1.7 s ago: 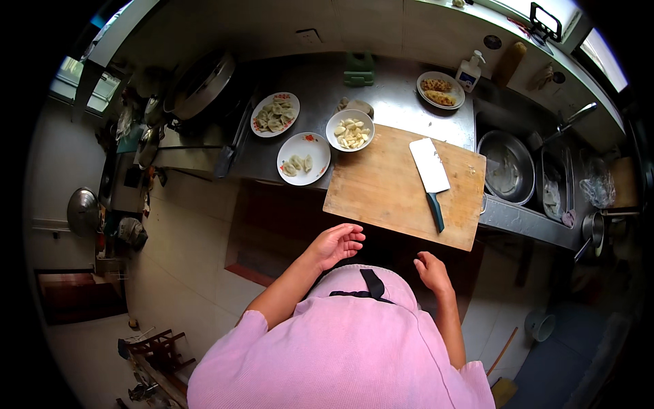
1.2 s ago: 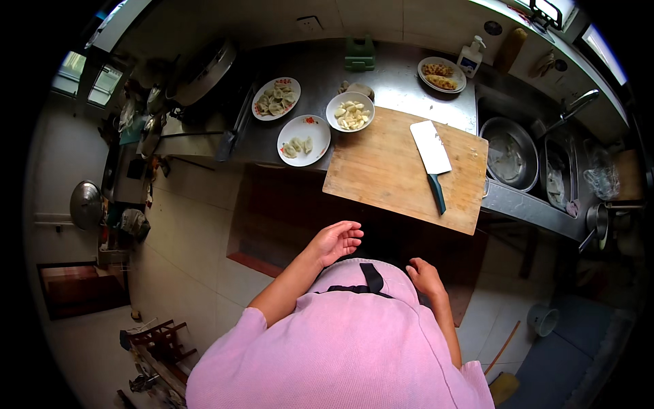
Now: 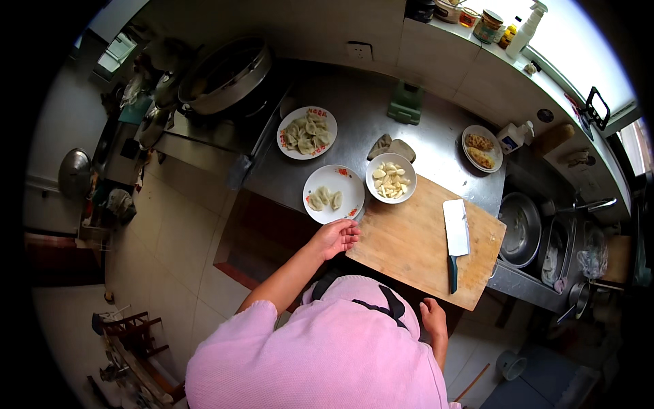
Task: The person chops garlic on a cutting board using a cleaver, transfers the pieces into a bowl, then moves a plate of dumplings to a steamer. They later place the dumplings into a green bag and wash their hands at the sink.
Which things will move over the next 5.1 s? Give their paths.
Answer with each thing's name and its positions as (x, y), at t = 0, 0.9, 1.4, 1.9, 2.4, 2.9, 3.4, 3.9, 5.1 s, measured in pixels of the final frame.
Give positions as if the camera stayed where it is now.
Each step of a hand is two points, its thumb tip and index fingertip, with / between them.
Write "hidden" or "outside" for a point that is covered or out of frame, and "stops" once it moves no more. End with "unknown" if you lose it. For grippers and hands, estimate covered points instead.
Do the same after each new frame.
floral plate full of dumplings: (307, 133) (308, 134) (315, 145) (403, 259) (397, 273) (333, 258) (259, 257) (225, 246) (276, 181)
metal steamer with bamboo base and buns: (225, 78) (225, 78) (225, 78) (225, 78) (225, 78) (225, 78) (225, 78) (225, 78) (383, 125)
left hand: (349, 223)/(356, 225) (292, 150)/(300, 162) (289, 163)/(298, 173) (365, 256)/(365, 269) (357, 280)/(362, 292) (314, 276)/(324, 283) (250, 278)/(260, 281) (229, 274)/(241, 277) (253, 200)/(262, 208)
right hand: (422, 305)/(425, 300) (406, 312)/(411, 309) (404, 309)/(407, 306) (409, 330)/(412, 326) (431, 307)/(432, 300) (411, 305)/(413, 300) (352, 227)/(351, 225) (324, 78)/(331, 92) (433, 180)/(430, 176)

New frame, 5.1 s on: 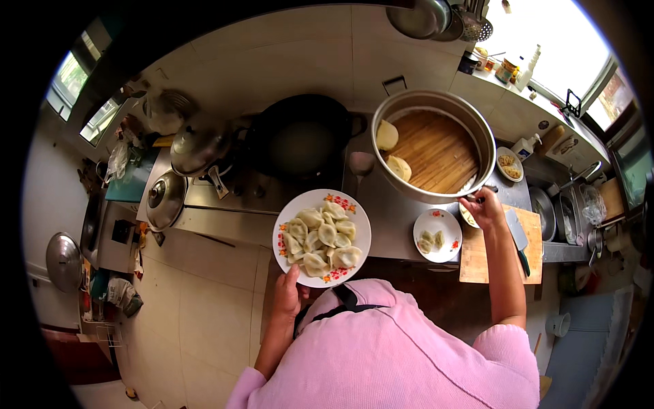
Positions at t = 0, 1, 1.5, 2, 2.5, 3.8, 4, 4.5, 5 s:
floral plate full of dumplings: (322, 238) (325, 240) (337, 233) (302, 248) (256, 273) (253, 277) (254, 273) (261, 258) (297, 237)
metal steamer with bamboo base and buns: (433, 146) (416, 158) stops
left hand: (293, 268)/(305, 275) (305, 273)/(317, 281) (318, 264)/(334, 273) (277, 282)/(295, 265) (227, 298)/(247, 283) (230, 303)/(244, 285) (229, 296)/(244, 281) (224, 265)/(246, 253) (252, 261)/(269, 242)
right hand: (474, 193)/(471, 191) (442, 195)/(434, 201) (381, 208)/(361, 217) (335, 213)/(320, 223) (282, 244)/(278, 252) (271, 247)/(271, 256) (272, 251)/(270, 259) (295, 245)/(287, 250) (437, 99)/(432, 93)

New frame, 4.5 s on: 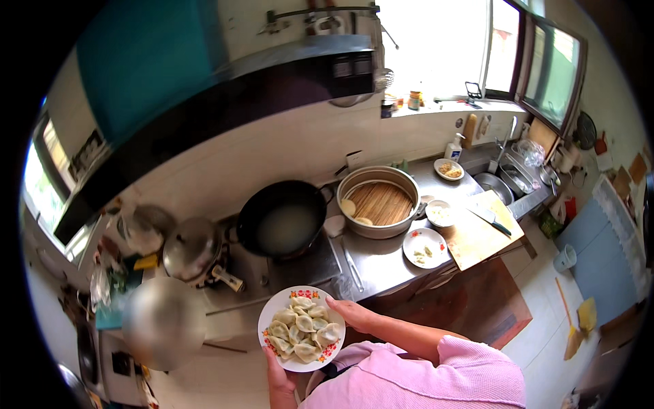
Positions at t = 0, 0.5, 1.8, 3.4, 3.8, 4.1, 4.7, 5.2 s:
floral plate full of dumplings: (301, 328) (329, 291) (357, 270) (306, 307) (302, 303) (294, 277) (308, 255) (310, 259)
long-handled steel ladle: hidden (383, 70) (382, 79) (322, 197) (320, 210) (315, 190) (327, 203) (321, 198)
left hand: (268, 348)/(283, 333) (303, 321)/(307, 305) (344, 293)/(339, 284) (293, 334)/(292, 328) (287, 333)/(286, 327) (278, 301)/(282, 296) (283, 274)/(293, 270) (285, 280)/(294, 276)
right hand: (331, 299)/(321, 314) (381, 144)/(375, 143) (379, 82)/(382, 80) (325, 188)/(324, 192) (327, 194)/(325, 201) (331, 169)/(325, 177) (342, 174)/(337, 185) (336, 175)/(331, 184)

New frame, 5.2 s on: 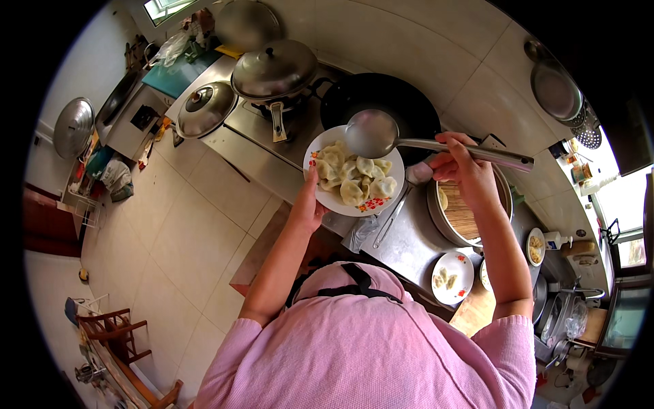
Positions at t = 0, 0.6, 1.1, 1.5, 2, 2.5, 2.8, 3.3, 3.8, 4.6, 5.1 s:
floral plate full of dumplings: (354, 171) (347, 171) (347, 173) (347, 174) (334, 195) (343, 212) (343, 215) (343, 219) (355, 223) (379, 238) (388, 245)
long-handled steel ladle: (411, 143) (420, 144) (418, 129) (452, 129) (573, 135) (596, 146) (605, 147) (612, 149) (592, 125) hidden hidden
left hand: (311, 167)/(327, 168) (301, 170)/(318, 169) (300, 174)/(317, 171) (300, 178)/(315, 174) (282, 202)/(295, 191) (287, 224)/(299, 206) unknown
right hand: (453, 140)/(439, 140) (454, 160)/(445, 153) (451, 192)/(450, 184) (483, 176)/(481, 167) (559, 160)/(552, 168) (623, 114)/(615, 113) unknown

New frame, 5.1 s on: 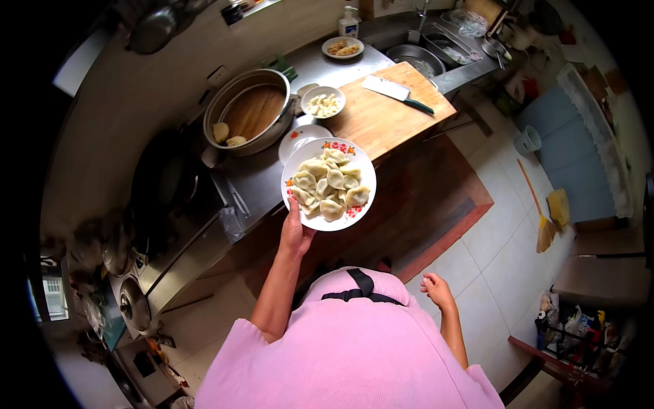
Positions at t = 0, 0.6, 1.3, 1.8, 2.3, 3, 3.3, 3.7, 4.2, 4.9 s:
floral plate full of dumplings: (329, 184) (335, 177) (337, 162) (337, 162) (327, 142) stops
left hand: (291, 199)/(310, 190) (296, 189)/(314, 186) (302, 174)/(317, 172) (299, 172)/(312, 175) (341, 215)/(346, 223) (502, 204)/(500, 203) (538, 181)/(534, 182) unknown
right hand: (425, 279)/(424, 276) (443, 323)/(443, 318) (428, 325)/(428, 320) (430, 303)/(430, 300) (449, 305)/(449, 301) (481, 278)/(478, 279) (510, 266)/(508, 266) (520, 259)/(519, 260) (561, 249)/(560, 249) (564, 216)/(562, 217)

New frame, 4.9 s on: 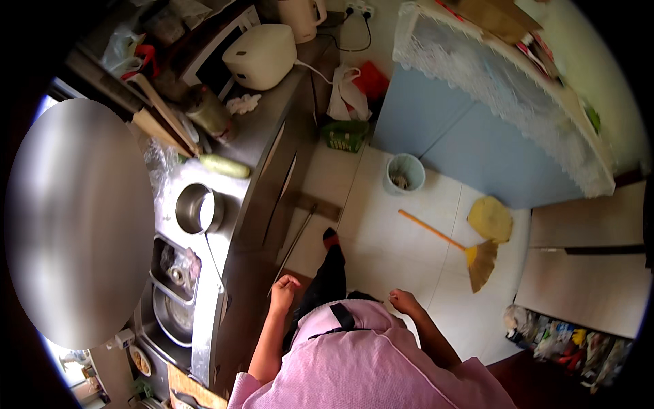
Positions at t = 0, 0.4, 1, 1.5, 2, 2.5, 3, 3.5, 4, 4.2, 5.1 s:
cleaver with dark teal handle: (191, 401) (191, 401) (191, 401) (191, 401) (191, 401) (191, 401) (191, 401) (191, 401) (195, 349) (181, 346) (180, 357)
green tote bag with white handles: (345, 136) (345, 136) (342, 133) (342, 158) (348, 143) (327, 207) (303, 294) (311, 377) (283, 401) (264, 405) outside
left hand: (295, 283)/(299, 282) (323, 256)/(316, 250) (342, 239)/(325, 235) (341, 208)/(335, 214) (351, 179)/(344, 179) (327, 237)/(322, 239) (319, 315)/(316, 316) (339, 389)/(339, 383) outside/(324, 407) outside outside
right hand: (388, 296)/(391, 294) (377, 217)/(377, 217) (347, 149)/(353, 143) (357, 186)/(356, 183) (369, 192)/(363, 187) (341, 193)/(334, 195) (309, 264)/(302, 261) (265, 325)/(264, 325) (223, 344)/(220, 351) (206, 334)/(201, 340) (233, 371)/(235, 372)

